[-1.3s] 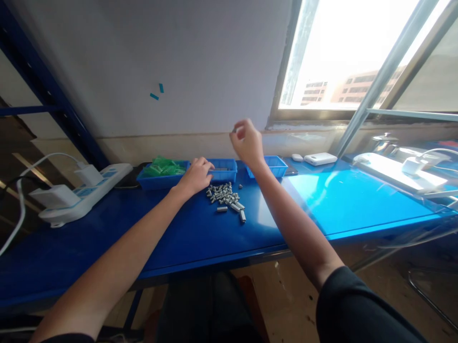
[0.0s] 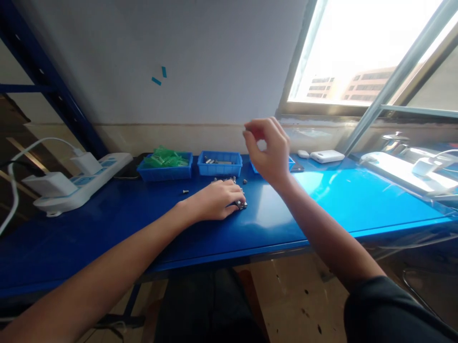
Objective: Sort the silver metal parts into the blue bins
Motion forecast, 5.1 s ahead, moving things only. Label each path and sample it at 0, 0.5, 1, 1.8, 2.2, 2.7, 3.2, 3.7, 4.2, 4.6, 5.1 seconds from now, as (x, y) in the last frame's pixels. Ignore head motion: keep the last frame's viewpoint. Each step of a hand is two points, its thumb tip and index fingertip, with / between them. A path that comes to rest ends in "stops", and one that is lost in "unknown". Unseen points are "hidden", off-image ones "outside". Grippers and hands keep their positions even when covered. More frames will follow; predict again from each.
blue plastic bin: (256, 167) (256, 167) (256, 167) (274, 162) (259, 163) (246, 168) stops
pile of silver bolts: (230, 183) (230, 183) (230, 183) (235, 190) (229, 189) (221, 196) stops
left hand: (238, 208)/(244, 207) (238, 210)/(241, 210) (219, 171)/(220, 166) (231, 190)/(229, 177) (235, 190)/(233, 180) (207, 185)/(212, 182) (221, 177)/(214, 169) (212, 190)/(212, 189) (219, 174)/(216, 168) (215, 192)/(216, 189) (210, 183)/(212, 175)
right hand: (246, 140)/(241, 135) (248, 203)/(243, 199) (257, 129)/(247, 120) (244, 159)/(248, 159) (234, 163)/(237, 161) (225, 179)/(224, 181) (218, 183)/(214, 179) (249, 158)/(251, 153) (220, 175)/(217, 174) (244, 165)/(245, 160) (216, 189)/(213, 182)

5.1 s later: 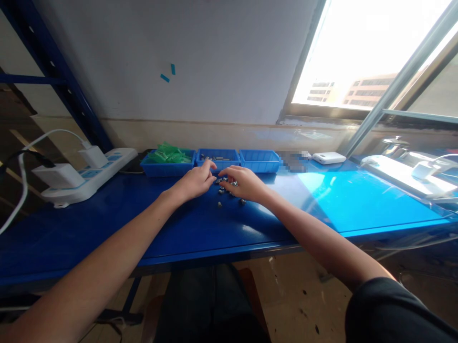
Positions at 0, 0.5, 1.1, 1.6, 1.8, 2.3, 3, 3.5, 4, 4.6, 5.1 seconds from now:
left hand: (215, 179)/(216, 171) (220, 166)/(221, 156) (221, 183)/(219, 181) (228, 177)/(224, 173) (230, 196)/(228, 192) (226, 175)/(225, 178) (225, 185)/(224, 180) (231, 179)/(227, 167) (224, 187)/(224, 186) (230, 171)/(230, 165) (223, 178)/(224, 171)
right hand: (221, 185)/(219, 178) (234, 161)/(231, 160) (252, 154)/(252, 151) (259, 145)/(255, 140) (267, 144)/(271, 140) (225, 178)/(224, 175) (253, 158)/(254, 155) (231, 183)/(233, 180) (246, 167)/(247, 164) (232, 169)/(233, 170) (258, 151)/(261, 146)

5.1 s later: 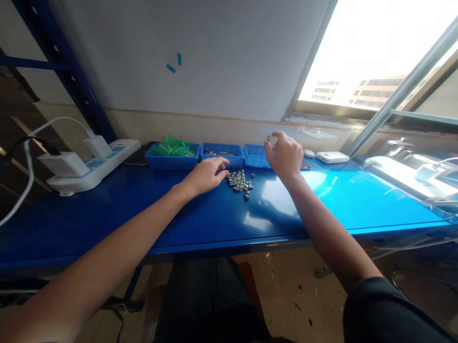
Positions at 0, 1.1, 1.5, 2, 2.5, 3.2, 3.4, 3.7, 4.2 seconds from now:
left hand: (228, 174)/(229, 166) (225, 176)/(227, 176) (232, 162)/(231, 168) (224, 179)/(225, 179) (232, 167)/(223, 167) (215, 182)/(221, 180) (219, 179)/(225, 175) (217, 186)/(217, 185) (230, 171)/(221, 167)
right hand: (264, 147)/(267, 143) (239, 170)/(240, 163) (236, 163)/(234, 161) (237, 172)/(237, 166) (233, 170)/(233, 168) (223, 185)/(223, 179) (223, 185)/(224, 180) (222, 185)/(224, 182) (227, 175)/(226, 174)

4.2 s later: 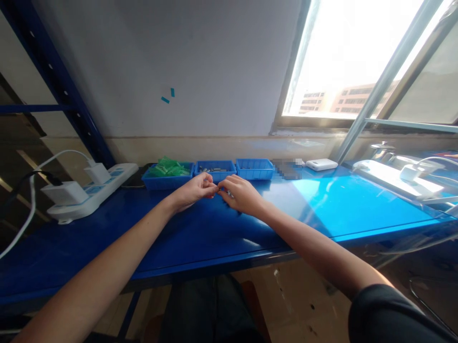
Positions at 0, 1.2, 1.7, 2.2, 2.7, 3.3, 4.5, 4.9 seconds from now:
left hand: (221, 186)/(213, 183) (215, 193)/(220, 190) (217, 192)/(223, 191) (219, 195)/(224, 194) (221, 198)/(220, 200) (212, 187)/(214, 188) (224, 195)/(224, 192) (226, 196)/(220, 194)
right hand: (219, 191)/(218, 190) (223, 201)/(222, 203) (227, 187)/(227, 188) (233, 171)/(231, 172) (221, 193)/(221, 187) (216, 198)/(215, 194) (235, 169)/(232, 168) (228, 187)/(227, 182)

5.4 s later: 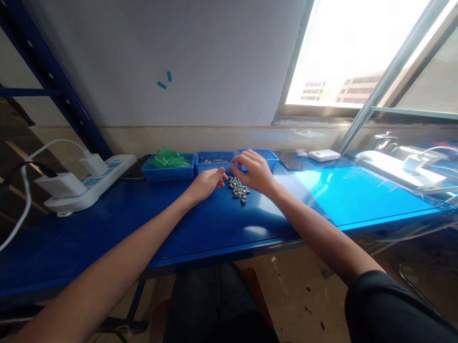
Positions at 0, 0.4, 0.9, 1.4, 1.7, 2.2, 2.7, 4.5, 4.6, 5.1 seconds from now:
left hand: (227, 171)/(226, 181) (227, 186)/(225, 187) (224, 183)/(224, 181) (225, 182)/(231, 182) (224, 178)/(223, 172) (221, 177)/(223, 170) (218, 190)/(217, 190) unknown
right hand: (234, 163)/(233, 163) (235, 175)/(234, 170) (232, 170)/(230, 171) (238, 171)/(238, 172) (227, 180)/(224, 173) (228, 186)/(225, 182) (231, 180)/(230, 181) (236, 173)/(238, 169) (236, 173)/(237, 170) (240, 197)/(235, 190)

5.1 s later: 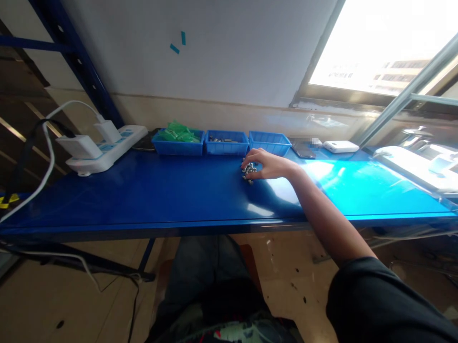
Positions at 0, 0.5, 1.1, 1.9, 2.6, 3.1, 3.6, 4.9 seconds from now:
pile of silver bolts: (249, 171) (249, 171) (254, 173) (238, 181) (239, 171) (236, 169) (232, 170) (224, 170)
right hand: (247, 177)/(242, 170) (243, 159)/(241, 157) (250, 142)/(250, 139) (245, 143)/(238, 155) (260, 142)/(257, 145) (244, 169)/(238, 166) (271, 125)/(269, 123) (275, 116)/(270, 110)

